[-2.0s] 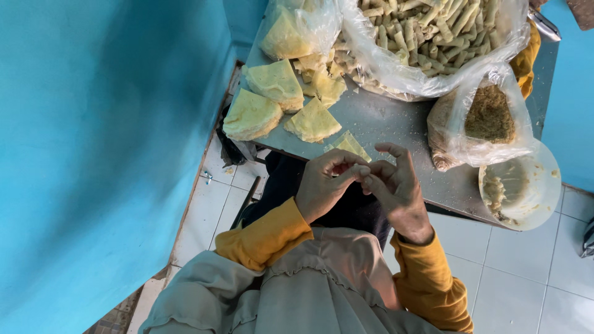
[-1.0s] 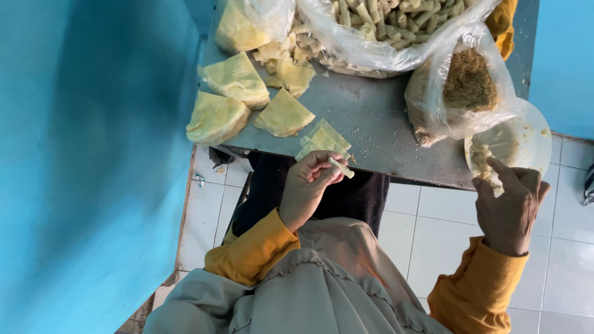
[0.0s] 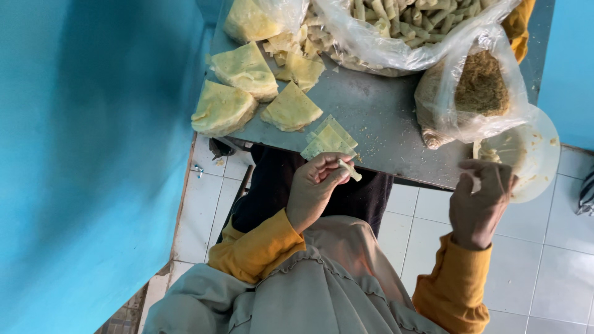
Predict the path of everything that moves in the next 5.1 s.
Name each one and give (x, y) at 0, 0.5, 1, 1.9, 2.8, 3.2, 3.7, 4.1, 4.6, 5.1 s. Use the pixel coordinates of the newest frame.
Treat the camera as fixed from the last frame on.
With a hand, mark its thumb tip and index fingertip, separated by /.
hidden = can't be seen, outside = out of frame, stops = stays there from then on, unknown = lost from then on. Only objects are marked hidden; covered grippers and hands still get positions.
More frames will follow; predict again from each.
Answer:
translucent plastic bowl of paste: (517, 154) (517, 154) (517, 154) (502, 159) (503, 165) (488, 179) stops
left hand: (345, 171)/(348, 158) (351, 174)/(351, 163) (345, 167)/(339, 161) outside (314, 159)/(319, 153) (322, 156)/(326, 147) (327, 155)/(330, 142) (327, 157)/(330, 144) (322, 148)/(325, 139) (319, 144)/(322, 136)
right hand: (467, 176)/(459, 170) (381, 185)/(362, 168) (379, 186)/(370, 167) (512, 197)/(552, 185) (459, 199)/(470, 183) (415, 164)/(406, 151) (362, 142)/(345, 115) (357, 142)/(334, 116) (373, 129)/(354, 108) (475, 55)/(481, 46)

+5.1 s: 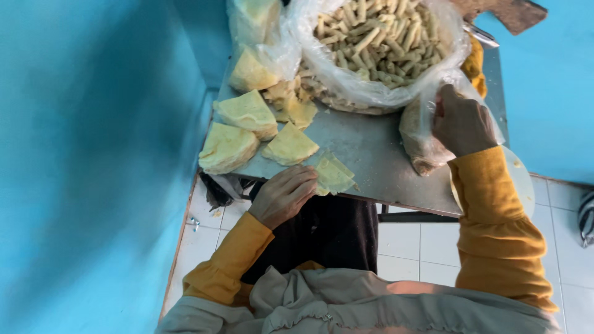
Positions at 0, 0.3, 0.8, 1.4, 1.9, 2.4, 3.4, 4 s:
thin yellow pastry wrapper: (332, 174) (332, 174) (317, 170) (320, 173) (325, 173) (325, 171) (322, 171) (321, 167)
left hand: (313, 190)/(315, 182) (314, 192)/(314, 185) (316, 193)/(317, 185) (316, 185)/(313, 180) (320, 191)/(322, 176) (327, 195)/(330, 179) (329, 194)/(332, 179) (330, 180)/(329, 175)
right hand: (440, 107)/(443, 100) (452, 98)/(464, 92) (334, 186)/(327, 175) (351, 190)/(348, 167) (353, 184)/(353, 151) (357, 183)/(354, 147) (356, 183)/(354, 143) (340, 175)/(338, 133)

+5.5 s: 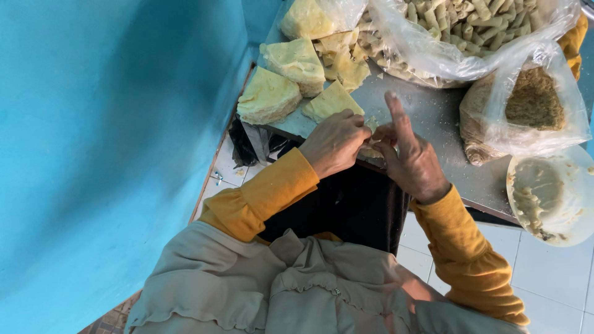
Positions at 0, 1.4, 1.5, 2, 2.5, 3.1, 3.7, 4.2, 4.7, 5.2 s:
left hand: (359, 145)/(362, 142) (366, 158)/(361, 145) (364, 155)/(359, 144) (363, 163)/(364, 145) (358, 165)/(355, 154) (363, 151)/(357, 143) (356, 145)/(353, 140) (357, 146)/(366, 133) (366, 152)/(376, 145) (372, 141)/(374, 131)
right hand: (377, 145)/(390, 96) (386, 156)/(392, 121) (382, 158)/(389, 121) (378, 133)/(400, 80) (550, 97)/(578, 57) (544, 104)/(572, 76) (387, 151)/(383, 134) (405, 144)/(411, 111) (390, 152)/(408, 110) (386, 141)/(391, 93)

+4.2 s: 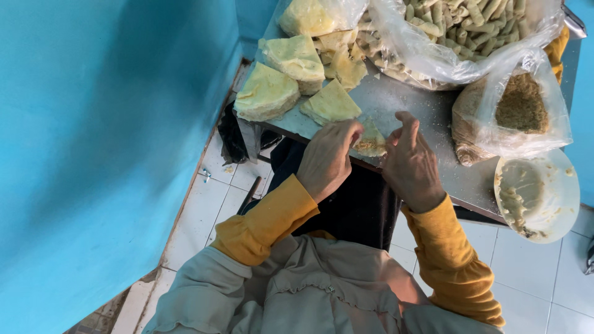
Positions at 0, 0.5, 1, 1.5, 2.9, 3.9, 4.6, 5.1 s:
thin yellow pastry wrapper: hidden hidden hidden hidden hidden (336, 105) (366, 150) (366, 151)
left hand: (348, 145)/(357, 133) (356, 151)/(366, 144) (362, 141)/(365, 130) (358, 140)/(362, 133) (365, 144)/(355, 126) (328, 137)/(333, 119) (352, 168)/(355, 155) (346, 164)/(351, 157)
right hand: (394, 144)/(401, 112) (380, 152)/(399, 110) (376, 141)/(382, 94) (377, 137)/(384, 98) (380, 138)/(379, 103) (353, 105)/(360, 68) (400, 176)/(402, 156) (481, 215)/(497, 192)

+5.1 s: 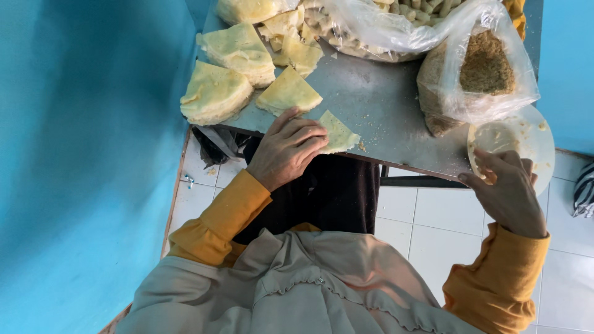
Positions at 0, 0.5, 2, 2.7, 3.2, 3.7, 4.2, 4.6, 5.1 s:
thin yellow pastry wrapper: (336, 135) (336, 135) (336, 135) (336, 135) (337, 126) (338, 129) (335, 119) (338, 126) (339, 124)
left hand: (320, 148)/(324, 141) (324, 145)/(328, 139) (321, 148)/(318, 140) (326, 147)/(320, 140) (321, 147)/(325, 136) (330, 150)/(335, 134) (332, 138)/(334, 127) (331, 120)/(330, 115) (326, 129)/(326, 119)
right hand: (463, 179)/(477, 153) (408, 151)/(398, 130) (487, 45)/(499, 37) (355, 144)/(342, 126) (359, 141)/(351, 128) (349, 153)/(361, 113) (350, 133)/(347, 96) (345, 123)/(347, 73) (349, 119)/(352, 84)

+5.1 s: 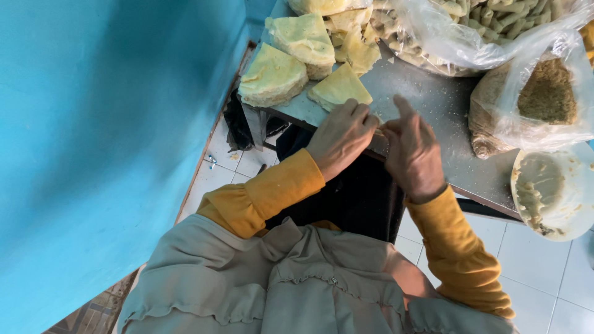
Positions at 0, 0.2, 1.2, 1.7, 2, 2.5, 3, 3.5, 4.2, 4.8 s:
thin yellow pastry wrapper: hidden hidden (346, 90) (343, 87) (346, 84) (434, 45) (377, 124) (379, 135) stops
left hand: (364, 134)/(366, 124) (364, 141)/(365, 126) (329, 130)/(335, 109) (346, 133)/(351, 103) (355, 129)/(362, 98) (350, 133)/(351, 98) (364, 149)/(366, 129) (356, 153)/(358, 147) stops
right hand: (390, 128)/(401, 93) (388, 128)/(396, 96) (463, 45)/(466, 15) (370, 87)/(377, 59) (370, 89)/(379, 67) (473, 38)/(467, 27) (390, 140)/(394, 121) (494, 211)/(520, 187) (450, 179)/(451, 160) (403, 154)/(380, 119)

